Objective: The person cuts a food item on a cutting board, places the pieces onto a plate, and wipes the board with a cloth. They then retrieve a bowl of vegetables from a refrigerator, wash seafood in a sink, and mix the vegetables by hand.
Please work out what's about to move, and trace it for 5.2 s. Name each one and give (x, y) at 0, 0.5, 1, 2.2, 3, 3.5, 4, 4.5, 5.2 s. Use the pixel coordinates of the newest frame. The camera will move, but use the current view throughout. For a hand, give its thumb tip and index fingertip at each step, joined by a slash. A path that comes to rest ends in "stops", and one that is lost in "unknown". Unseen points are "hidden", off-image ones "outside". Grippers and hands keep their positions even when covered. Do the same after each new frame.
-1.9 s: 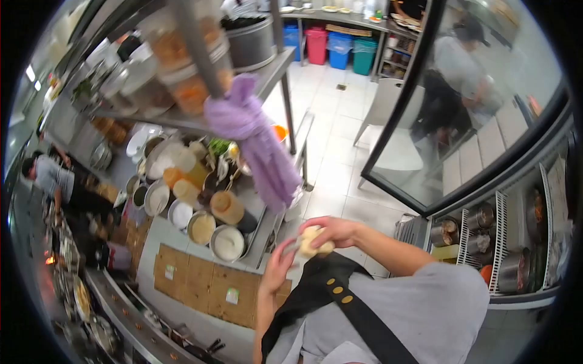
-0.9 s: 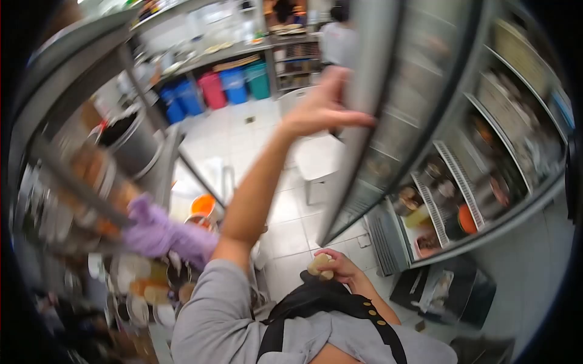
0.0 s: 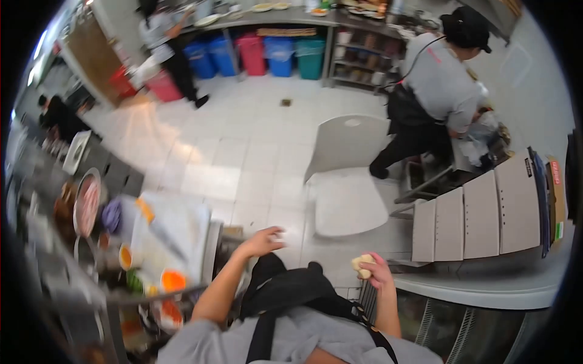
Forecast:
pale round food pieces: (363, 266) (251, 126) (172, 81) (74, 158) (70, 172) (73, 159) (76, 156) (78, 155) (108, 215)
small steel bowl: hidden hidden (23, 167) hidden (98, 204) (119, 228) stops
purple cloth: (111, 216) (111, 216) (111, 216) (111, 216) (111, 216) (102, 213) (110, 199) (127, 229) (124, 168)
left hand: (284, 244)/(282, 229) (199, 143)/(194, 138) (54, 152)/(57, 161) unknown
right hand: (361, 261)/(364, 251) (244, 122)/(243, 120) (167, 82)/(165, 82) (72, 159)/(70, 164) (69, 173)/(68, 180) (72, 160)/(70, 168) (75, 157)/(74, 165) (77, 156)/(75, 163) (108, 214)/(108, 224)

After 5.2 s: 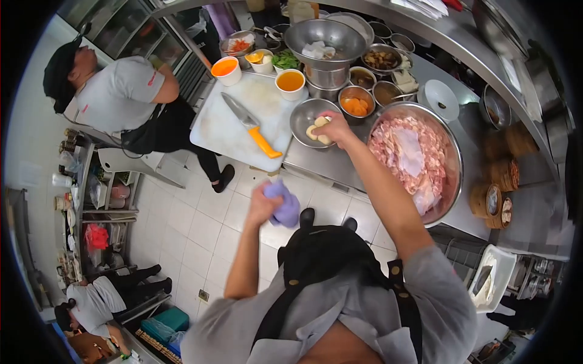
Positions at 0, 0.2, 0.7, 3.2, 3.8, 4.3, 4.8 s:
pale round food pieces: (319, 129) (311, 123) (334, 130) (468, 122) stops
small steel bowl: (314, 123) (314, 123) (339, 129) (473, 124) stops
purple cloth: (282, 204) (279, 234) (292, 193) hidden (330, 150) stops
left hand: (281, 196)/(277, 191) (279, 232)/(277, 228) (282, 170)/(291, 168) unknown
right hand: (312, 128)/(316, 116) (313, 126)/(318, 112) (356, 148)/(351, 152) unknown

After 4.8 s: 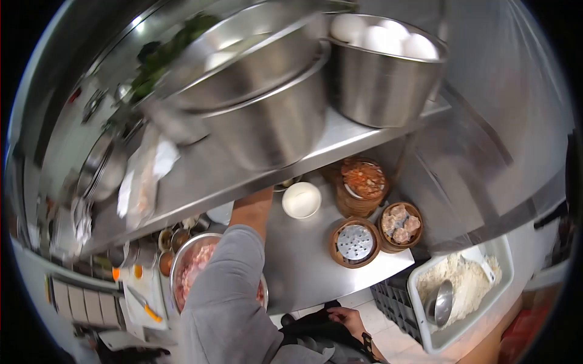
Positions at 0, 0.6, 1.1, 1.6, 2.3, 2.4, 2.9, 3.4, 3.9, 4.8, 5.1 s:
medium steel mixing bowl: hidden (130, 284) (119, 314) (118, 319) (183, 238) (200, 220) (294, 129) stops
brown fried meat roll: hidden (155, 284) (135, 310) (138, 303) (138, 303) (138, 303) (138, 303) (137, 305) stops
left hand: (266, 144)/(264, 140) (128, 315)/(127, 313) (123, 325)/(120, 326) (127, 335)/(128, 334) (275, 133)/(273, 130) (288, 137)/(286, 135) (146, 309)/(142, 306) (140, 315)/(136, 312) (135, 311)/(131, 305) (187, 308)/(187, 299) (194, 308)/(197, 302)
right hand: (330, 314)/(328, 308) (309, 329)/(306, 322) (295, 358)/(294, 351) (334, 363)/(333, 358) (354, 351)/(355, 347) (363, 348)/(365, 344) (305, 329)/(303, 318) (172, 335)/(166, 324) (175, 303)/(171, 295) (252, 360)/(262, 355) (303, 312)/(307, 309)

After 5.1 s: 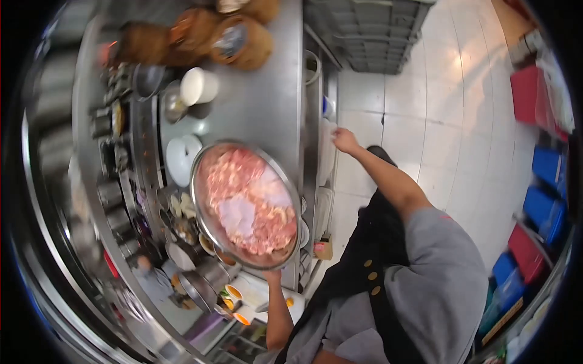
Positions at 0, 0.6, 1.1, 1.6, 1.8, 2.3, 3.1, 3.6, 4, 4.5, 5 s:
purple cloth: (269, 260) (290, 262) (309, 264) (297, 288) (288, 280) (311, 283) (269, 258) (263, 251) (272, 248) stops
white square dish: hidden (291, 132) (332, 169) (299, 296) (273, 287) (258, 272) stops
left hand: (278, 254)/(272, 247) (285, 254)/(280, 249) (301, 261)/(295, 257) (305, 299)/(291, 294) (284, 291)/(275, 283) (296, 302)/(290, 297) (271, 281)/(272, 279) (321, 302)/(320, 301) (278, 328)/(269, 331) (265, 319)/(259, 324) (282, 319)/(276, 325)
right hand: (333, 138)/(333, 132) (292, 140)/(297, 133) (345, 163)/(345, 157) (309, 295)/(303, 288) (279, 285)/(277, 279) (288, 289)/(284, 283) (264, 279)/(256, 275) (278, 275)/(265, 275) (282, 310)/(273, 308) (294, 306)/(289, 301) (288, 307)/(287, 299)

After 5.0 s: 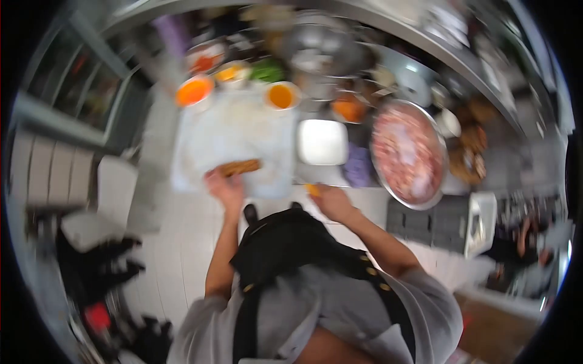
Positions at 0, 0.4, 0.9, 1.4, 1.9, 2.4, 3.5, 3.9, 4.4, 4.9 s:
knife with orange handle: (302, 175) (291, 172) (281, 174) (270, 166) (274, 169) (253, 162) (241, 155) (253, 173) (252, 171) (263, 178)
left hand: (236, 173)/(222, 164) (246, 181)/(232, 170) (253, 167)/(250, 159) (253, 166)/(251, 158) (248, 164)/(244, 157) (249, 164)/(246, 158) (240, 162)/(238, 156) (231, 162)/(229, 155) stops
right hand: (311, 194)/(316, 188) (312, 193)/(319, 189) (305, 194)/(313, 187) (293, 183)/(300, 176) (297, 191)/(305, 185) (277, 184)/(284, 178) (265, 178)/(271, 173) (273, 196)/(281, 190) (275, 195)/(283, 186) (285, 198)/(291, 190)

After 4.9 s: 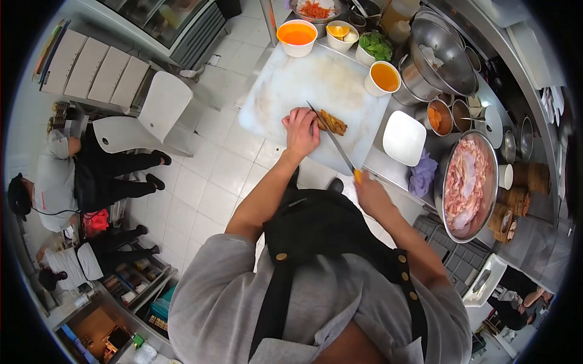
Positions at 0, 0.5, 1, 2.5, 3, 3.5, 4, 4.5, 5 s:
knife with orange handle: (340, 149) (331, 139) (340, 139) (338, 126) (335, 150) (333, 152) (327, 148) (305, 109) (342, 98)
left hand: (315, 120)/(316, 112) (425, 202)/(426, 198) (433, 215)/(443, 209) (301, 124)/(306, 109) (311, 130)/(309, 111) (307, 128)/(305, 110) (303, 122)/(304, 112) (305, 125)/(305, 115) (304, 126)/(314, 96)
right hand: (356, 178)/(363, 172) (345, 182)/(349, 170) (349, 180)/(354, 173) (348, 162)/(358, 159) (349, 185)/(360, 181) (345, 186)/(355, 183) (339, 184)/(352, 180) (317, 139)/(328, 135) (359, 128)/(365, 119)

